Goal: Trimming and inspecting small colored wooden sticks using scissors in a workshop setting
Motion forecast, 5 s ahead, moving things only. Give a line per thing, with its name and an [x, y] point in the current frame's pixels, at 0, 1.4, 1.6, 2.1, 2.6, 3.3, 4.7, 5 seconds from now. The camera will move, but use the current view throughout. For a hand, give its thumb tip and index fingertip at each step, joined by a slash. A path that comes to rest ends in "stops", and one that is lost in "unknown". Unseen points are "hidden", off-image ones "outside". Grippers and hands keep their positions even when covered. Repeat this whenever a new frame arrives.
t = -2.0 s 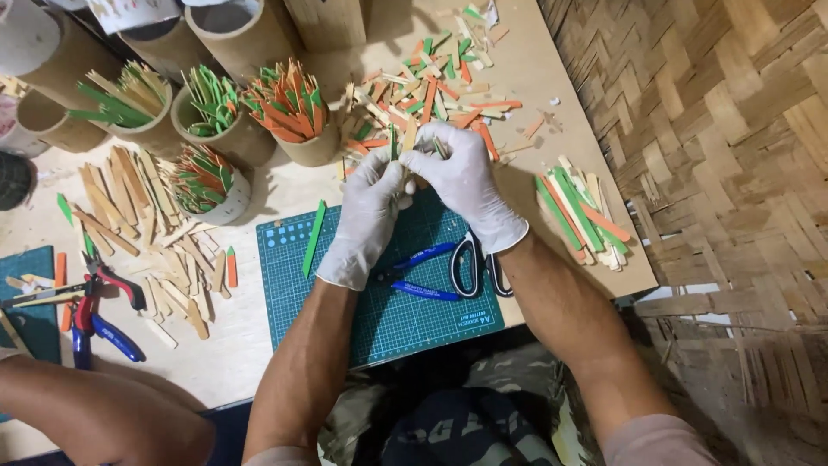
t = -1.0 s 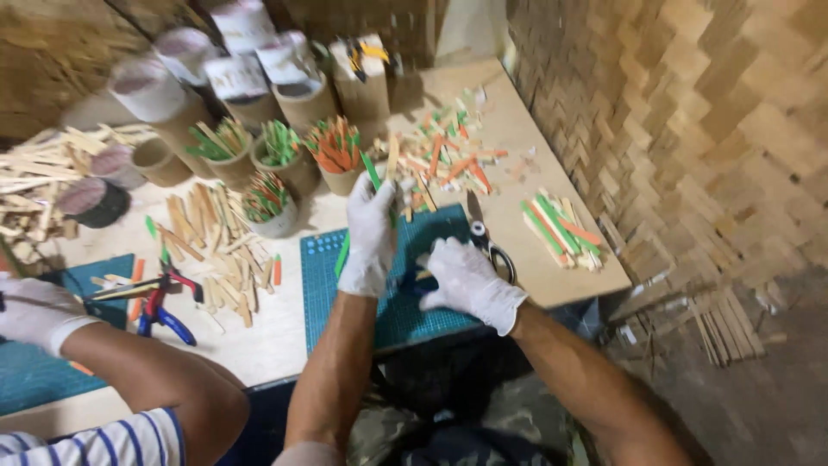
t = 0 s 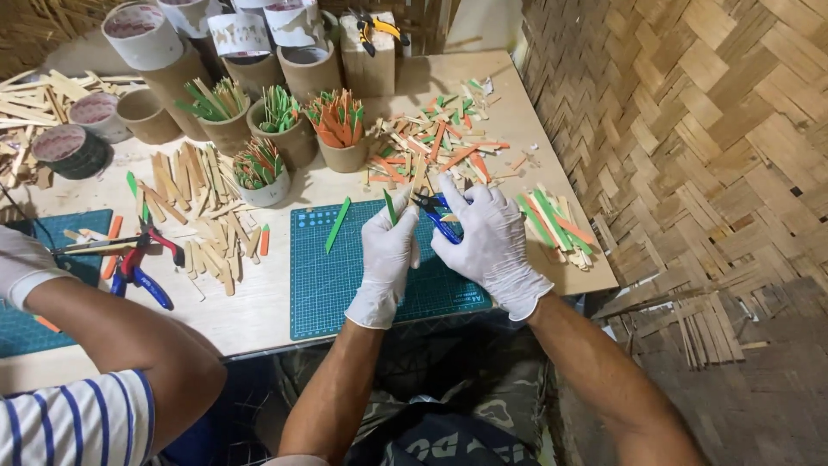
blue-handled cutters: [437, 215] [442, 231] [441, 228] [434, 231] [432, 228] [446, 234] [437, 226] [432, 228]
plain wooden stick: [417, 179] [422, 203] [420, 200] [414, 197] [413, 196] [431, 209] [415, 200] [412, 200]
short green-tipped orange stick: [391, 207] [390, 225] [393, 225] [392, 225] [392, 226] [395, 227] [382, 230] [384, 234]
green and plain wooden stick: [450, 217] hidden [452, 233] [443, 235] [442, 233] [459, 239] [449, 237] [443, 238]
left hand: [417, 209]/[411, 184] [417, 223]/[418, 205] [417, 223]/[417, 206] [415, 224]/[411, 205] [415, 227]/[409, 209] [416, 226]/[422, 212] [413, 226]/[407, 200] [411, 227]/[404, 203]
right hand: [437, 232]/[438, 175] [442, 249]/[433, 236] [438, 243]/[443, 199] [433, 244]/[443, 196] [432, 241]/[443, 196] [432, 242]/[437, 227] [437, 235]/[446, 194] [433, 237]/[441, 192]

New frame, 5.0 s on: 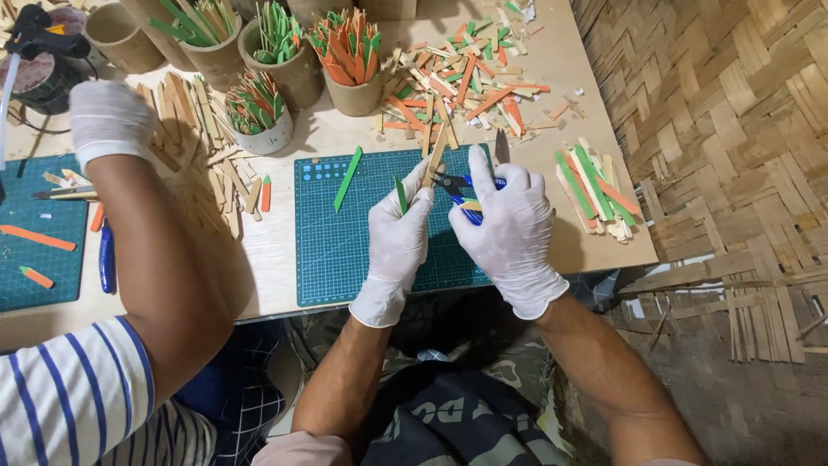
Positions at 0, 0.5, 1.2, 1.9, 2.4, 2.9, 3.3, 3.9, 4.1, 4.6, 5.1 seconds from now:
blue-handled cutters: [461, 193] [455, 189] [457, 187] [461, 188] [466, 188] [470, 181] [510, 165] [521, 134] [507, 133] [425, 177] [416, 212]
plain wooden stick: [436, 155] [431, 162] [433, 160] [441, 164] [449, 172] [453, 176] [439, 169] [422, 101] [428, 86] [387, 77] [389, 81]
short green-tipped orange stick: [401, 195] [397, 197] [400, 197] [406, 196] [410, 197] [415, 197] [398, 188] [387, 116] [393, 93] [359, 103] [363, 104]
green and plain wooden stick: [471, 205] [466, 197] [467, 190] [470, 189] [475, 190] [482, 192] [500, 183] [532, 166] [501, 166] [434, 166] [431, 193]
left hand: [434, 189]/[426, 159] [426, 196]/[425, 172] [429, 192]/[427, 168] [436, 196]/[435, 171] [436, 199]/[439, 174] [442, 195]/[445, 178] [428, 190]/[434, 181] [419, 101]/[420, 115] [426, 92]/[426, 98] [381, 102]/[391, 97] [381, 109]/[391, 106]
right hand: [459, 201]/[474, 149] [455, 196]/[467, 147] [455, 195]/[470, 147] [457, 198]/[469, 144] [472, 196]/[467, 149] [491, 166]/[480, 157] [495, 153]/[491, 162] [519, 123]/[505, 117] [490, 134]/[485, 133] [410, 195]/[436, 164] [441, 212]/[426, 167]

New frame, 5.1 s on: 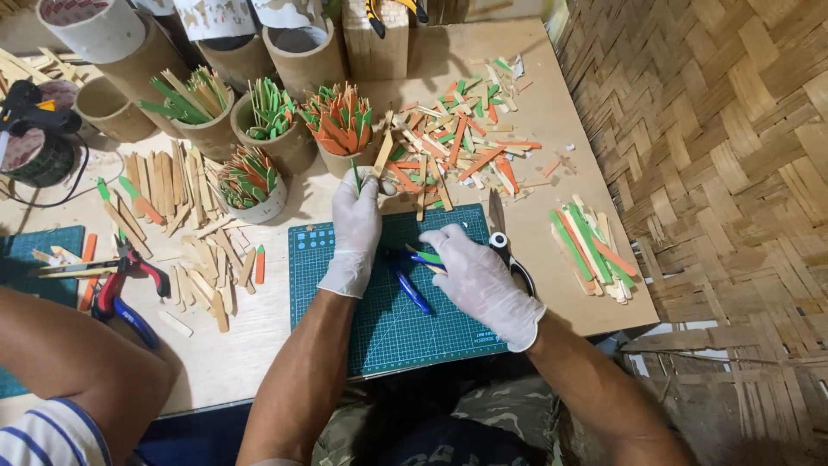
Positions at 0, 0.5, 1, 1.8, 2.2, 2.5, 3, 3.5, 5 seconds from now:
plain wooden stick: [383, 154] [366, 149] [370, 151] [373, 141] [361, 140] [399, 155] hidden hidden hidden
short green-tipped orange stick: [357, 177] [348, 176] [354, 175] [355, 170] [340, 166] [380, 174] [403, 196] [398, 197] [406, 199]
green and plain wooden stick: [428, 260] [458, 260] [445, 255] [425, 246] [418, 268] [473, 239] [448, 190] [459, 181] [447, 195]
left hand: [375, 181]/[385, 179] [367, 176]/[378, 179] [374, 185]/[382, 188] [376, 173]/[381, 167] [360, 161]/[370, 160] [403, 174]/[408, 183] [448, 214]/[435, 212] [437, 204]/[421, 216] [439, 206]/[420, 218]
right hand: [438, 279]/[422, 235] [483, 276]/[457, 249] [413, 180]/[429, 172] [408, 285]/[428, 240] [410, 307]/[428, 260] [469, 207]/[452, 201] [436, 162]/[432, 153] [465, 155]/[466, 157] [443, 187]/[440, 168]

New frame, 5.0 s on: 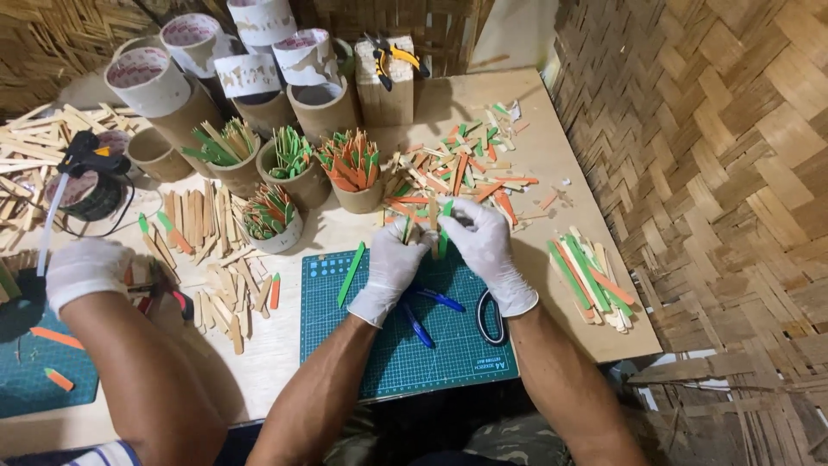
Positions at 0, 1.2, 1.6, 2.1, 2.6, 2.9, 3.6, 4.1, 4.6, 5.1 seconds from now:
green and plain wooden stick: [445, 227] [442, 231] [440, 229] [449, 223] hidden hidden hidden [429, 214] [444, 230] [427, 215]
left hand: [439, 237]/[420, 248] [444, 231]/[426, 244] [449, 239]/[433, 245] [437, 238]/[422, 248] [443, 239]/[431, 238] [442, 242]/[428, 242] [428, 220]/[431, 215] [447, 244]/[440, 230] [443, 237]/[439, 232] [436, 244]/[435, 241]
right hand: [441, 219]/[439, 202] [432, 227]/[435, 198] [432, 225]/[440, 201] [427, 226]/[431, 210] [427, 232]/[431, 209] [435, 222]/[437, 209] [430, 226]/[436, 200] [429, 227]/[438, 206] [440, 215]/[442, 201] [436, 227]/[439, 209]

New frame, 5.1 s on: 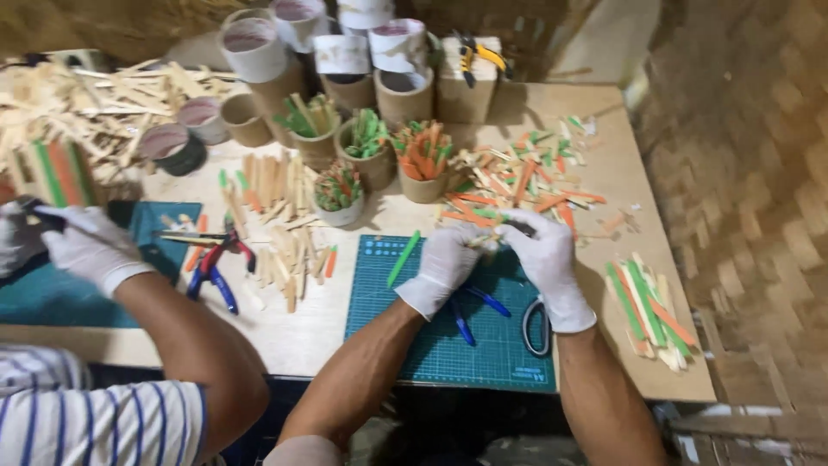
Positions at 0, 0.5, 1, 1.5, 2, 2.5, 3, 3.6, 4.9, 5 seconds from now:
plain wooden stick: hidden hidden hidden [501, 233] [499, 238] [502, 226] [438, 167] hidden hidden hidden
short green-tipped orange stick: hidden hidden hidden [465, 226] [466, 229] [418, 209] [373, 190] [389, 174] [482, 232] [483, 231]
green and plain wooden stick: [490, 215] [492, 237] [488, 217] [500, 214] [504, 219] [510, 219] [447, 157] hidden hidden hidden
left hand: [492, 246]/[492, 242] [452, 206]/[463, 225] [495, 243]/[499, 241] [491, 230]/[493, 229] [492, 232]/[494, 228] [500, 238]/[497, 224] [394, 186]/[389, 182] [393, 179]/[398, 179] [485, 227]/[481, 217] [485, 228]/[482, 217]
right hand: [498, 229]/[504, 212] [489, 232]/[491, 217] [504, 227]/[524, 189] [509, 222]/[527, 192] [506, 226]/[507, 207] [505, 223]/[511, 214] [452, 158]/[450, 149] [421, 161]/[421, 153] [510, 226]/[515, 212] [507, 228]/[512, 221]

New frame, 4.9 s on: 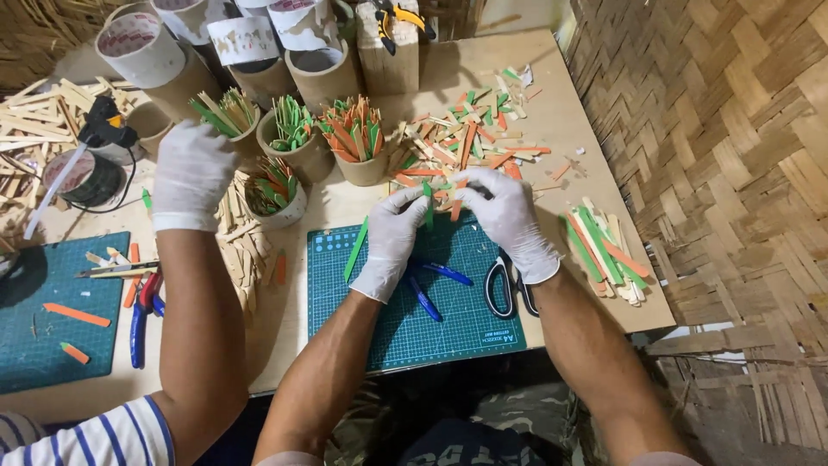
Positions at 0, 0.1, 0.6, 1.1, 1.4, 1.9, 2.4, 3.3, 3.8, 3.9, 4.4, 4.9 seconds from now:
short green-tipped orange stick: [428, 205] [429, 203] [431, 201] [417, 193] [394, 171] [392, 169] [395, 176] [405, 181] [404, 186] [406, 185] [406, 182] [410, 178]
long orange stick: hidden hidden hidden hidden hidden [461, 153] [473, 177] [441, 170] [431, 185] [432, 188] [427, 193] [424, 198]
left hand: [430, 199]/[425, 189] [430, 200]/[425, 189] [433, 206]/[433, 198] [419, 203]/[419, 196] [398, 189]/[401, 184] [398, 182]/[399, 177] [408, 177]/[409, 178] [434, 183]/[429, 166] [434, 193]/[429, 183] [430, 192]/[429, 189] [427, 196]/[427, 194] [424, 204]/[427, 202]
right hand: [450, 193]/[453, 178] [450, 196]/[453, 188] [442, 206]/[447, 192] [483, 168]/[481, 158] [444, 151]/[463, 130] [458, 139]/[457, 122] [465, 144]/[481, 132] [440, 171]/[442, 163] [433, 184]/[432, 187] [436, 188]/[433, 187] [430, 187]/[427, 173] [427, 196]/[421, 186]

